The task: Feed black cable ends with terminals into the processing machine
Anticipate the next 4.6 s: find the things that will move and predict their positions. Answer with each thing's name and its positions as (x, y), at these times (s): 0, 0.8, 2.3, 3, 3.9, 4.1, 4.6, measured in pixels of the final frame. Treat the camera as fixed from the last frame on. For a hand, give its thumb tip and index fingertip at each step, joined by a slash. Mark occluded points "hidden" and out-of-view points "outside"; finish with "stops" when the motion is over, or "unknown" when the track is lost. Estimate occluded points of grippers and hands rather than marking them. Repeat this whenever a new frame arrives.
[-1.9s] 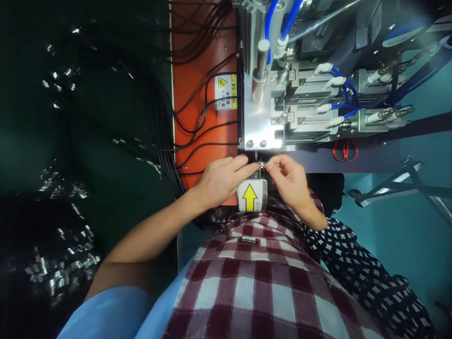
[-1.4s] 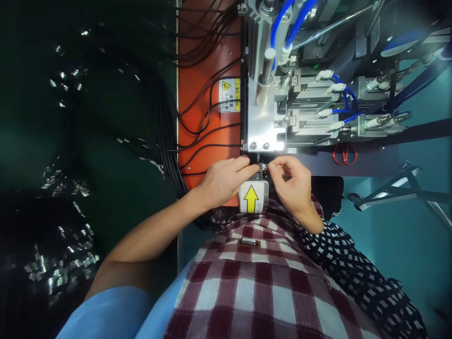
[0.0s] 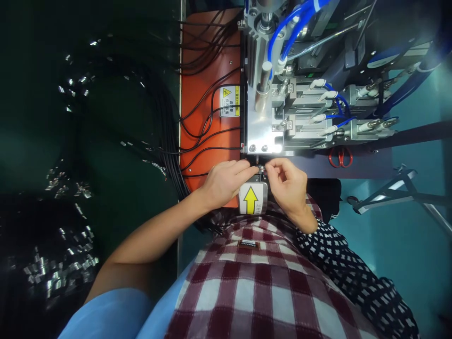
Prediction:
black cable with terminal: (195, 175) (195, 176) (196, 178) (200, 177) (192, 176) (200, 159) (200, 159)
left hand: (251, 176)/(257, 170) (252, 174)/(255, 170) (248, 173)/(249, 172) (250, 177)/(260, 170) (222, 191)/(224, 171) (223, 192)/(226, 171) (219, 155)/(226, 141)
right hand: (268, 166)/(267, 168) (270, 171)/(269, 175) (266, 165)/(267, 172) (267, 166)/(268, 173) (271, 164)/(269, 172) (284, 163)/(276, 168) (295, 168)/(289, 172)

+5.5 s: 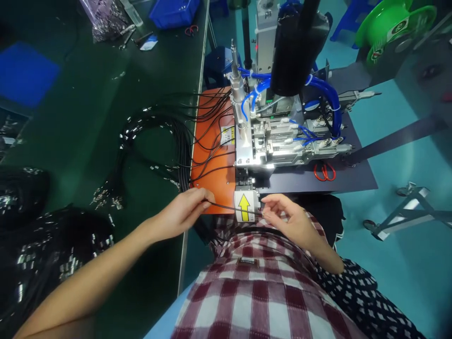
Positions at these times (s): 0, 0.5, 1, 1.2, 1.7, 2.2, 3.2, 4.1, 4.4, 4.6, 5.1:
black cable with terminal: (222, 206) (204, 207) (210, 206) (213, 205) (219, 204) (208, 197) stops
left hand: (207, 202)/(212, 205) (248, 218)/(250, 223) unknown
right hand: (267, 212)/(264, 203) (253, 216)/(253, 215) (258, 219)/(260, 217) (258, 217)/(260, 212) (270, 202)/(269, 207) (273, 189)/(271, 190) (263, 194)/(267, 200) (268, 193)/(266, 189) (266, 194)/(265, 193) (263, 195)/(264, 196) (263, 194)/(263, 196)

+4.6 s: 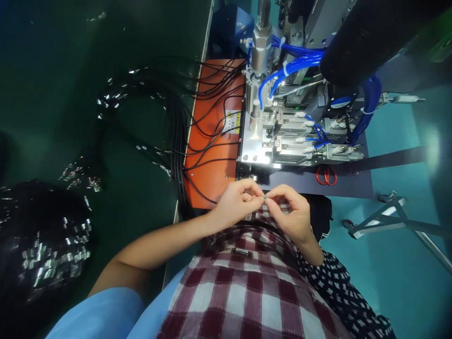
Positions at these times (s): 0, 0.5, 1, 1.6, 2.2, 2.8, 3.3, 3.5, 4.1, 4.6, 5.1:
black cable with terminal: (201, 193) (201, 192) (201, 193) (201, 192) (201, 193) (201, 192) (202, 192) (203, 192) (196, 184) stops
left hand: (266, 201)/(260, 200) (267, 198)/(262, 197) (265, 196)/(259, 199) (266, 196)/(259, 199) (269, 196)/(261, 198) (267, 195)/(260, 199) (270, 199)/(263, 199) (271, 195)/(261, 198) (242, 181)/(251, 179) stops
right hand: (267, 199)/(267, 200) (265, 197)/(266, 200) (266, 197)/(266, 199) (266, 197)/(266, 201) (266, 197)/(266, 192) (267, 196)/(266, 199) (265, 195)/(268, 204) (266, 196)/(268, 203) (260, 178)/(262, 183) stops

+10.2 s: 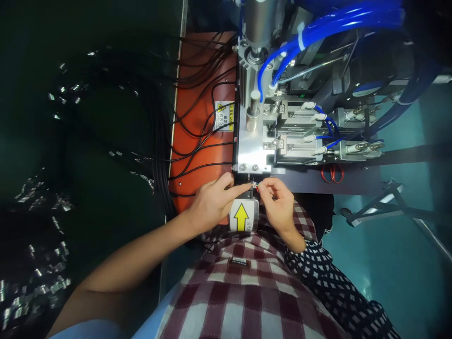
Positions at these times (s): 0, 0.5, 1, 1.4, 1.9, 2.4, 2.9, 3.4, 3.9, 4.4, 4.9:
left hand: (235, 191)/(249, 184) (235, 191)/(248, 184) (236, 192)/(249, 184) (236, 191)/(248, 185) (238, 189)/(245, 185) (237, 188)/(238, 186) (237, 187)/(238, 191) (232, 188)/(244, 186) stops

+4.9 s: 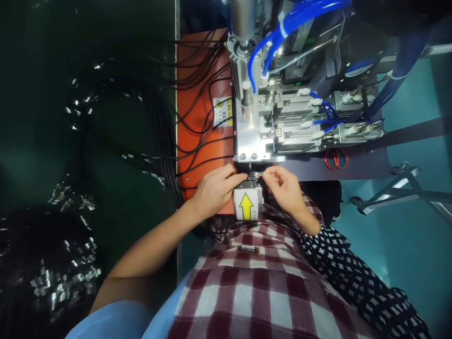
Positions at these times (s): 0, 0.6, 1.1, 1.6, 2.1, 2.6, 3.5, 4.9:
black cable with terminal: (189, 187) (189, 188) (193, 188) (192, 189) (188, 178) (190, 175) (194, 166) (194, 166)
black cable with terminal: hidden hidden hidden hidden hidden hidden (234, 194) (197, 194)
left hand: (238, 179)/(246, 176) (234, 183)/(245, 177) (245, 185)/(252, 176) (224, 194)/(231, 175) (221, 193)/(220, 173) (216, 161)/(222, 145) (229, 197)/(234, 192) (261, 200)/(259, 204)
right hand: (264, 173)/(264, 177) (259, 170)/(262, 176) (260, 169)/(261, 177) (260, 169)/(261, 176) (271, 167)/(264, 175) (286, 172)/(280, 177) (278, 205)/(274, 195) (267, 196)/(269, 199)

